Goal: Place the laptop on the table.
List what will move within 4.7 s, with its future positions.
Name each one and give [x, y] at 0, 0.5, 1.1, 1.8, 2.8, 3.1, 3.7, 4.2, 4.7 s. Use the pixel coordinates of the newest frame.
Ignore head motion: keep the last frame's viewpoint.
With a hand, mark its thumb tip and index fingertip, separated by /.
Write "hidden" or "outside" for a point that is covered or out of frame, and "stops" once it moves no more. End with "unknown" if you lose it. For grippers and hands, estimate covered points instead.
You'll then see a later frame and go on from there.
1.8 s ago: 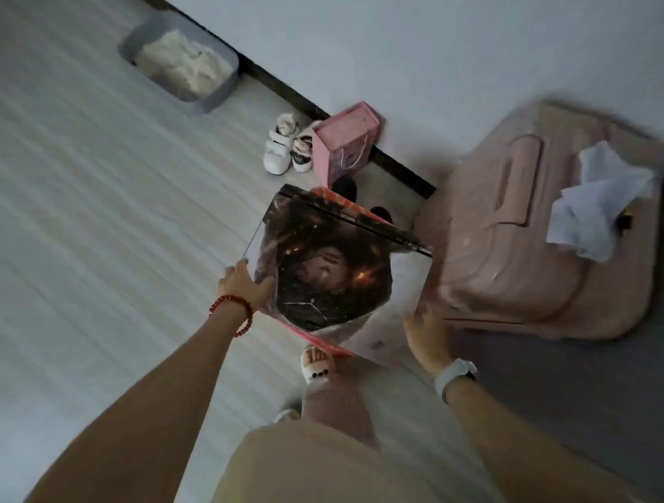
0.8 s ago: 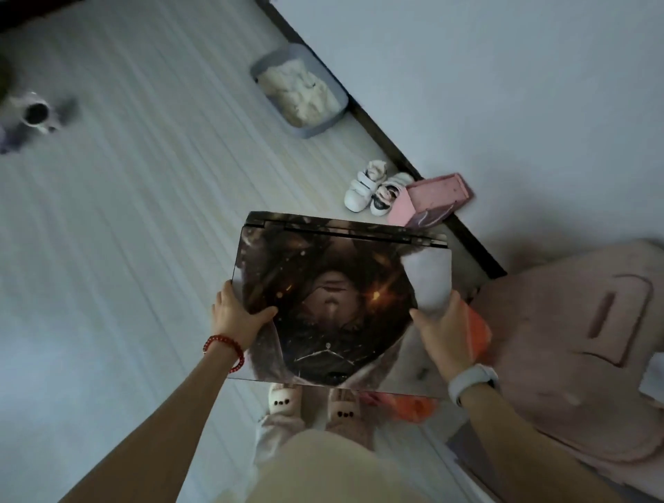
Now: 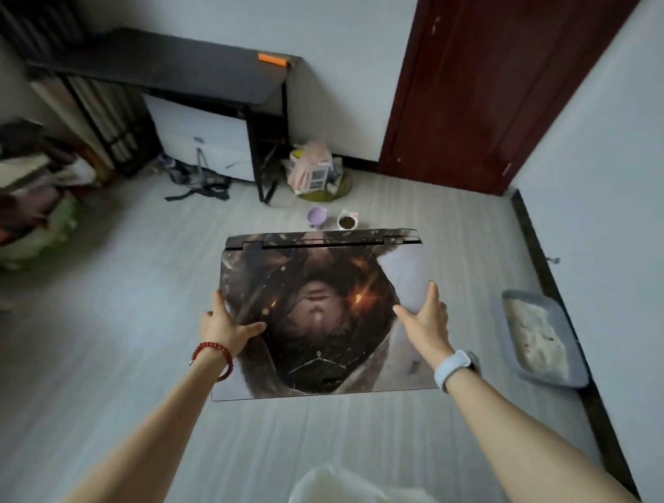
laptop with printed lid: [324, 314] [250, 165] [157, 84] [147, 46] [172, 56] [175, 56] [178, 54] stops
left hand: [268, 325]/[228, 291] [206, 173]/[169, 159] [120, 87]/[84, 76] [118, 44]/[100, 39] [150, 49]/[148, 52] [154, 48]/[151, 51] [160, 49]/[152, 49] [159, 52]/[152, 48] [157, 48]/[154, 44]
right hand: [395, 304]/[430, 280] [297, 149]/[319, 136] [196, 74]/[212, 69] [180, 38]/[191, 41] [198, 52]/[209, 55] [201, 55]/[212, 57] [199, 53]/[213, 56] [199, 55]/[213, 56] [191, 53]/[202, 51]

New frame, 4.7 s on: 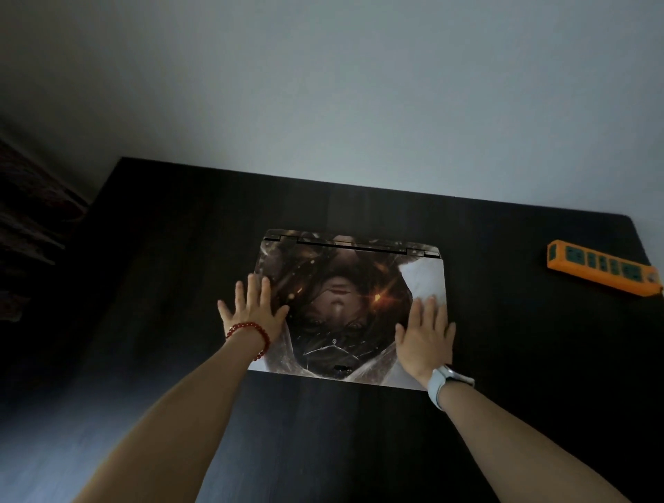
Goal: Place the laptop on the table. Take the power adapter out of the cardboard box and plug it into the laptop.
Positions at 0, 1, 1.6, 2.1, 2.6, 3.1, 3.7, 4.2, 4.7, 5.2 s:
left hand: [283, 302]/[264, 275] outside outside outside outside outside outside outside outside outside
right hand: [398, 324]/[417, 297] outside outside outside outside outside outside outside outside outside

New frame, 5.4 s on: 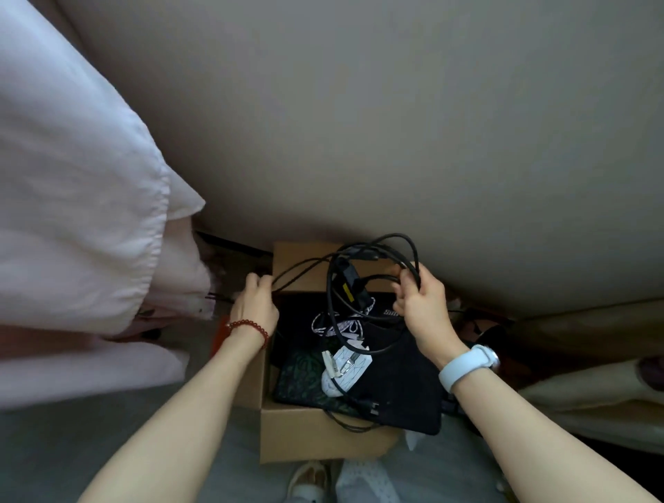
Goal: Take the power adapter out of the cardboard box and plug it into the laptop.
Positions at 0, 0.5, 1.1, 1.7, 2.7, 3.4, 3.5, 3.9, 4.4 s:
black power adapter with cables: [352, 286] [352, 263] hidden hidden hidden hidden hidden hidden hidden
left hand: [267, 296]/[269, 279] [252, 270]/[270, 263] unknown
right hand: [403, 270]/[389, 269] [459, 199]/[425, 207] unknown

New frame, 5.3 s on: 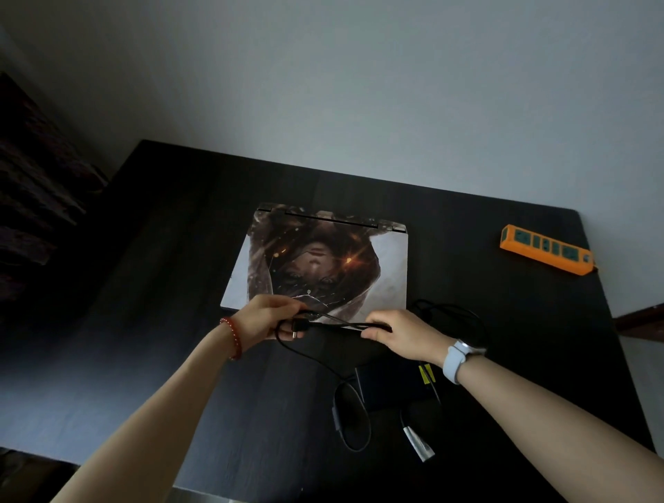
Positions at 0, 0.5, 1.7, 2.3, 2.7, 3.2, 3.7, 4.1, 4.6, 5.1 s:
black power adapter with cables: [394, 382] [395, 383] [402, 371] [393, 200] [380, 216] [367, 218] [360, 219] stops
left hand: [299, 307]/[310, 309] [314, 320]/[323, 319] [344, 299]/[346, 303] [361, 222]/[357, 216] [364, 220]/[361, 218] [351, 220]/[348, 219] [350, 219]/[345, 220] [352, 217]/[351, 209] [351, 219]/[348, 212] [351, 220]/[348, 215]
right hand: [359, 329]/[364, 333] [379, 323]/[381, 340] [423, 212]/[416, 213] [397, 194]/[395, 198] [387, 206]/[381, 206] [374, 211]/[367, 208] [369, 211]/[360, 209] [369, 213]/[360, 211] [370, 216]/[362, 213] [369, 217]/[363, 216]

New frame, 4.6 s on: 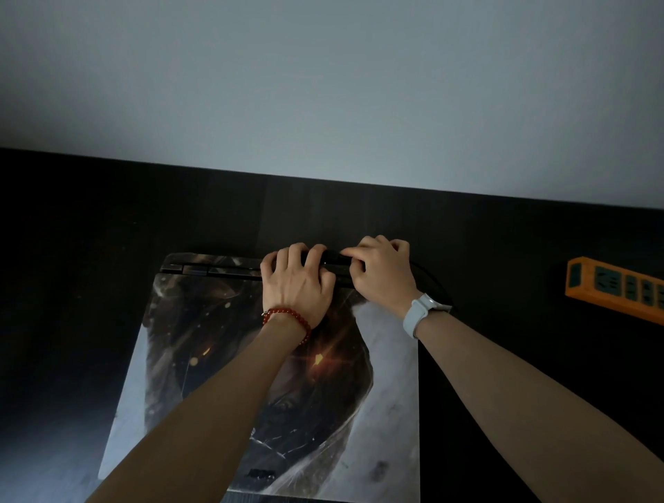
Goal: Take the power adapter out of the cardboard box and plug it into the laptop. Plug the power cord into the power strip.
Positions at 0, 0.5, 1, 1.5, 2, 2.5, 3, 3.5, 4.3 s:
black power adapter with cables: [335, 258] [334, 260] outside outside outside outside [585, 300] [507, 251] [511, 254]
left hand: [322, 267]/[318, 248] [322, 268]/[317, 253] [330, 296]/[319, 261] outside outside outside/[418, 494] outside/[557, 331] [560, 247]/[494, 278] [550, 260]/[515, 266]
right hand: [353, 257]/[340, 248] [351, 260]/[341, 254] [408, 322]/[391, 291] outside outside outside outside outside/[652, 302] [602, 261]/[588, 252]

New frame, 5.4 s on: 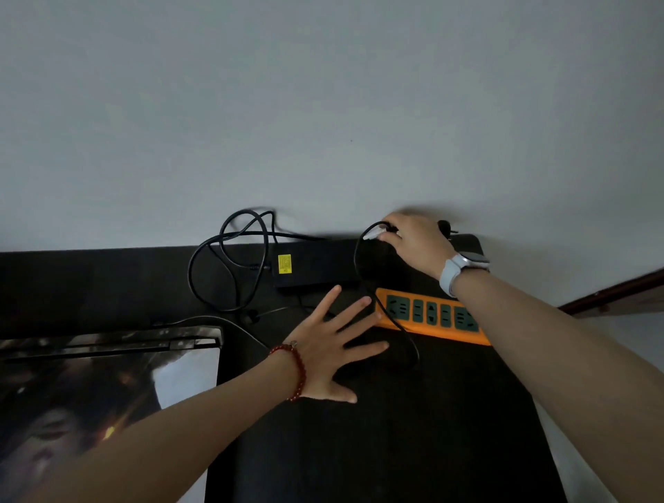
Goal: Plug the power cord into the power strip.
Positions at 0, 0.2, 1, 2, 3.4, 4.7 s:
left hand: [360, 392]/[386, 337] [352, 381]/[385, 328] [356, 288]/[368, 249] [378, 269]/[380, 265] [393, 338]/[373, 298] [346, 294]/[352, 289]
right hand: [379, 229]/[383, 227] [400, 234]/[394, 225] [445, 225]/[435, 222] [438, 244]/[424, 240] [423, 282]/[420, 285] [405, 317]/[402, 308]

